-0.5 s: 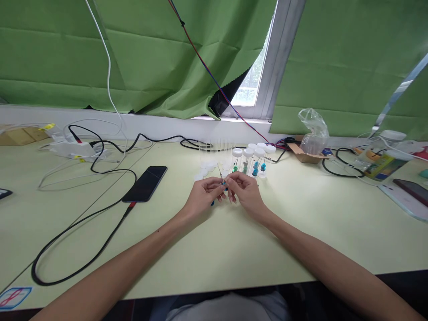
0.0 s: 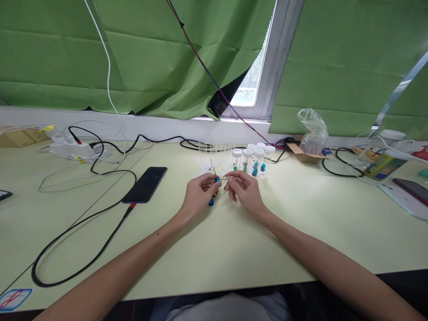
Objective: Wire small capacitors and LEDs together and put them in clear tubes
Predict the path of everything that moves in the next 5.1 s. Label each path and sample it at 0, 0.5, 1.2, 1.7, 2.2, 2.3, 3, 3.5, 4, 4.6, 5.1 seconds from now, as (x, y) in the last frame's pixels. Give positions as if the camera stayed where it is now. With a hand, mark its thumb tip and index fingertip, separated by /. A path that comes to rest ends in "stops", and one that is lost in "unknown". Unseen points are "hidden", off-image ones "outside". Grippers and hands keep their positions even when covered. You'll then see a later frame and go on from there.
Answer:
blue component with thin wire lead: (217, 179) (217, 180) (216, 180) (216, 179) (214, 177) (211, 175) (206, 174) (206, 175) (210, 180) (212, 185) (213, 185)
left hand: (225, 183)/(221, 181) (221, 183)/(219, 180) (219, 182)/(219, 180) (218, 181)/(218, 179) (217, 180)/(216, 177) (215, 179)/(214, 176) (213, 177)/(210, 173) (212, 177)/(210, 177) (215, 181)/(214, 181) (215, 186)/(215, 187) (214, 185)/(215, 186)
right hand: (227, 177)/(225, 178) (228, 178)/(228, 178) (228, 179)/(230, 178) (228, 178)/(230, 178) (228, 177)/(229, 178) (228, 177)/(228, 178) (226, 198)/(220, 198) (221, 200)/(220, 198) (222, 194)/(218, 191) (226, 194)/(216, 193) (222, 192)/(215, 188)

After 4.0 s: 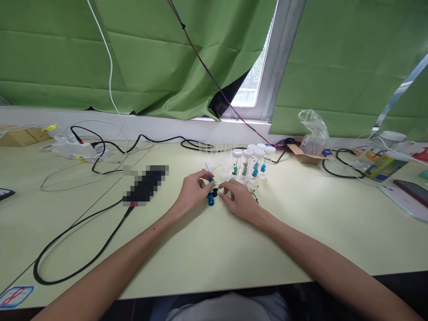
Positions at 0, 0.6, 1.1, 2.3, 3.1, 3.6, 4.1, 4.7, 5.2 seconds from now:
left hand: (215, 182)/(214, 181) (215, 186)/(215, 187) (214, 185)/(215, 187) (211, 186)/(212, 187) (215, 188)/(212, 196) (218, 191)/(213, 198) (217, 191)/(212, 199) (221, 189)/(214, 197) (220, 188)/(214, 196)

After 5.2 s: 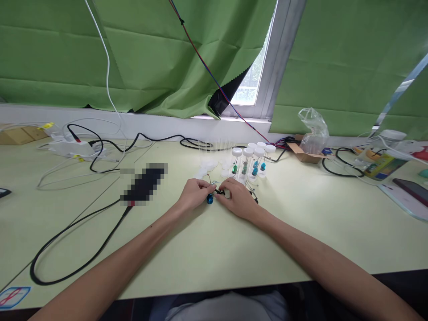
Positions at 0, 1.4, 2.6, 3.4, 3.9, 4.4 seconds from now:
small black component with metal tip: (221, 192) (220, 188) (221, 186) (222, 185) (223, 182) (222, 181)
left hand: (219, 186)/(213, 195) (212, 175)/(210, 183) (215, 175)/(213, 181) (219, 175)/(216, 180) stops
right hand: (217, 195)/(219, 193) (220, 191)/(221, 189) (220, 189)/(221, 188) (221, 186)/(222, 185) (223, 183)/(222, 184) (224, 181)/(223, 185)

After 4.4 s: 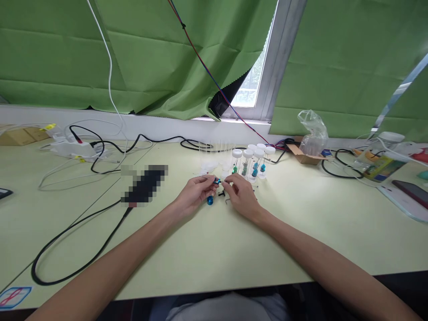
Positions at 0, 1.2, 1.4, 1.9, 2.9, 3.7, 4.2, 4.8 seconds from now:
right hand: (224, 182)/(223, 186) (225, 176)/(227, 194) (225, 180)/(228, 193) (228, 176)/(226, 187) (223, 183)/(225, 180) stops

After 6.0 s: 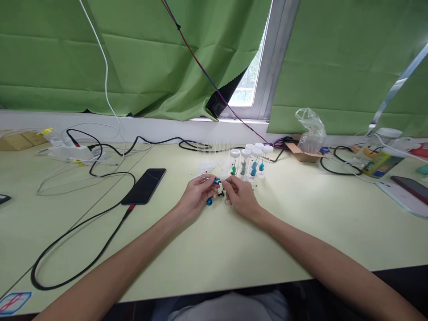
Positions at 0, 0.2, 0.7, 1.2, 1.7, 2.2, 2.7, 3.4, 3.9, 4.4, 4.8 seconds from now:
right hand: (222, 181)/(224, 189) (222, 183)/(223, 182) (222, 182)/(223, 185) (221, 184)/(221, 180) (222, 183)/(223, 187) (223, 182)/(223, 183) (222, 184)/(223, 184) (224, 180)/(225, 187) (222, 183)/(224, 182) (224, 180)/(227, 190) (221, 185)/(224, 181)

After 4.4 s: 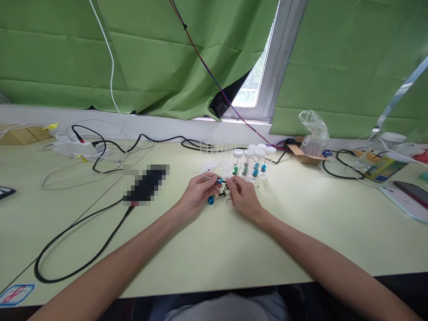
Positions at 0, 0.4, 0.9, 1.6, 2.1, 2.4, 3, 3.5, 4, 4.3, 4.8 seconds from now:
right hand: (226, 180)/(228, 190) (224, 185)/(226, 181) (226, 180)/(228, 190) (224, 184)/(226, 182) (228, 179)/(229, 195) (224, 183)/(225, 183) (228, 180)/(228, 194) (223, 184)/(223, 190) (227, 180)/(226, 194) (222, 185)/(223, 182) (227, 180)/(227, 195)

